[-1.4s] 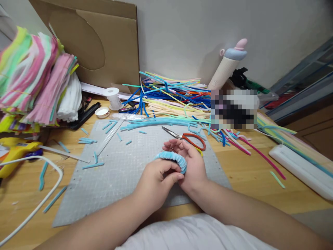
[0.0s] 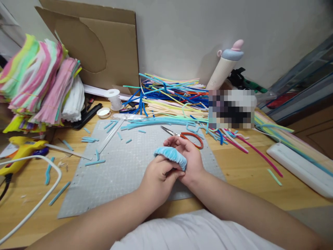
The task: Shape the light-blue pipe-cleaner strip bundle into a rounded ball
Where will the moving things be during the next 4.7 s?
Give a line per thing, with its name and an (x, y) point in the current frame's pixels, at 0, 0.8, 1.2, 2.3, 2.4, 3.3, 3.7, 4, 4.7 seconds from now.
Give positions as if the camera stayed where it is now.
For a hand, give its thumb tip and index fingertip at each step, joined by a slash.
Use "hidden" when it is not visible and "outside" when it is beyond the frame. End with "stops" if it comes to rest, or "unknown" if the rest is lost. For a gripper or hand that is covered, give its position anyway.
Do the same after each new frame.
light-blue pipe-cleaner dome: (171, 155) (170, 151) (170, 152) (170, 150) (170, 151) (169, 152) (167, 156) (168, 148) (168, 154)
left hand: (179, 170)/(183, 171) (181, 167)/(180, 164) (177, 166)/(178, 167) (175, 166)/(179, 165) (174, 165)/(177, 166) (177, 166)/(176, 170) (177, 168)/(173, 176) (177, 157)/(174, 159) (179, 168)/(175, 173)
right hand: (178, 138)/(173, 141) (176, 137)/(168, 142) (176, 138)/(169, 142) (178, 134)/(170, 139) (178, 134)/(170, 139) (176, 137)/(166, 143) (175, 138)/(163, 145) (172, 136)/(161, 139) (173, 137)/(161, 142)

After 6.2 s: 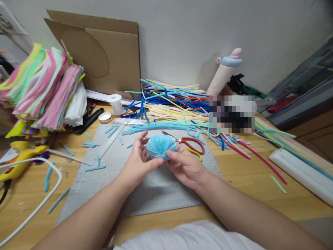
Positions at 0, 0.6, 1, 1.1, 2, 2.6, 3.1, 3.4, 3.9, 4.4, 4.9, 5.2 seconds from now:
light-blue pipe-cleaner dome: (161, 147) (160, 150) (160, 150) (160, 154) (158, 160) (159, 166) (156, 158) (158, 157) (158, 154) (159, 154) (160, 158) (171, 167)
left hand: (164, 160)/(152, 132) (162, 156)/(156, 135) (160, 152)/(155, 134) (163, 160)/(158, 137) (166, 161)/(160, 144) (169, 173)/(168, 149) (158, 152)/(161, 144) (160, 154)/(161, 144) (152, 144)/(161, 146) (159, 152)/(161, 151) (150, 145)/(151, 139) (161, 161)/(167, 154)
right hand: (165, 152)/(161, 145) (166, 149)/(163, 146) (169, 150)/(161, 147) (165, 154)/(159, 150) (165, 152)/(157, 153) (164, 153)/(160, 154) (162, 155)/(155, 150) (161, 155)/(155, 150) (164, 152)/(160, 146) (161, 153)/(161, 138) (167, 148)/(160, 141) (159, 162)/(156, 162)

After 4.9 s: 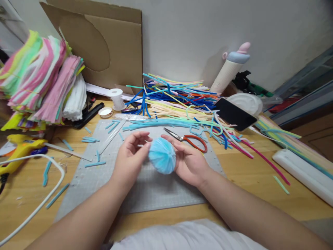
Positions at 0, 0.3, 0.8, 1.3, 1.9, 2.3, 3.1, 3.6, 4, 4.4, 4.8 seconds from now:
light-blue pipe-cleaner dome: (162, 155) (174, 164) (161, 152) (161, 165) (162, 176) (162, 179) (163, 184) (163, 183) (163, 181) (166, 179) (166, 178)
left hand: (153, 142)/(153, 135) (164, 158)/(170, 151) (145, 144)/(146, 138) (158, 174)/(160, 174) (159, 190)/(167, 182) (155, 192)/(165, 188) (161, 198)/(162, 191) (161, 196)/(162, 191) (162, 194)/(161, 190) (156, 193)/(163, 180) (155, 186)/(165, 177)
right hand: (170, 145)/(163, 137) (162, 159)/(158, 159) (175, 141)/(172, 139) (170, 175)/(164, 174) (172, 186)/(162, 183) (174, 192)/(161, 188) (160, 168)/(154, 165) (158, 163)/(154, 165) (161, 166)/(155, 159) (171, 167)/(164, 166) (170, 166)/(169, 167)

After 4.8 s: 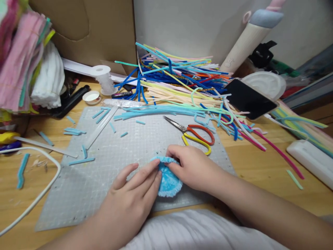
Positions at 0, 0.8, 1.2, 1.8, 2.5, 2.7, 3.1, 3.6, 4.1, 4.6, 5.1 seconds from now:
light-blue pipe-cleaner dome: (166, 176) (163, 173) (163, 173) (163, 173) (163, 170) (163, 171) (162, 171) (163, 170) stops
left hand: (153, 190)/(165, 177) (154, 186)/(160, 169) (156, 188)/(162, 171) (158, 189)/(165, 175) (160, 188)/(161, 181) (159, 187)/(163, 176) (159, 188)/(163, 178) (161, 189)/(163, 178) (164, 191)/(162, 175) (162, 190)/(163, 176) (161, 189)/(163, 178)
right hand: (171, 162)/(170, 164) (169, 160)/(163, 157) (170, 161)/(164, 158) (167, 160)/(163, 153) (166, 195)/(164, 196) (172, 193)/(166, 196) (169, 184)/(163, 191) (167, 187)/(164, 195) (171, 183)/(165, 183) (172, 182)/(163, 184) (170, 190)/(162, 194)

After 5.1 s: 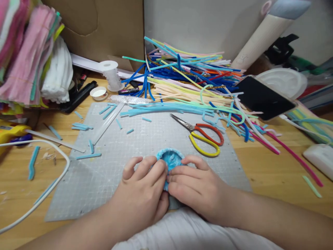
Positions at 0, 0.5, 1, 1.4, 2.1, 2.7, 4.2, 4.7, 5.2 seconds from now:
left hand: (167, 188)/(169, 176) (168, 185)/(172, 172) (168, 185)/(171, 175) (169, 186)/(173, 174) (169, 182)/(175, 179) (171, 179)/(172, 183) (169, 181)/(174, 180) (170, 180)/(178, 182) (174, 179)/(177, 184)
right hand: (178, 190)/(169, 193) (186, 176)/(183, 183) (182, 183)/(174, 185) (183, 175)/(179, 184) (182, 178)/(178, 181) (178, 182)/(179, 182) (181, 175)/(179, 180) (181, 176)/(178, 181) (183, 173)/(189, 184)

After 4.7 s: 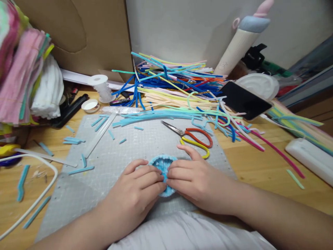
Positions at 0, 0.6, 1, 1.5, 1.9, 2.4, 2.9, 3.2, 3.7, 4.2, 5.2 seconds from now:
left hand: (162, 188)/(170, 189) (166, 186)/(170, 191) (162, 187)/(168, 193) (160, 186)/(164, 186) (160, 184)/(162, 192) (164, 190)/(166, 190) (162, 188)/(166, 189) (159, 186)/(166, 195) (163, 189)/(167, 195) (164, 188)/(163, 195) (158, 188)/(163, 187)
right hand: (173, 182)/(170, 188) (174, 180)/(181, 190) (175, 179)/(180, 189) (172, 180)/(170, 184) (171, 182)/(168, 189) (172, 181)/(174, 187) (172, 180)/(172, 187) (172, 183)/(176, 191) (170, 182)/(174, 189) (172, 181)/(174, 189) (172, 189)/(170, 187)

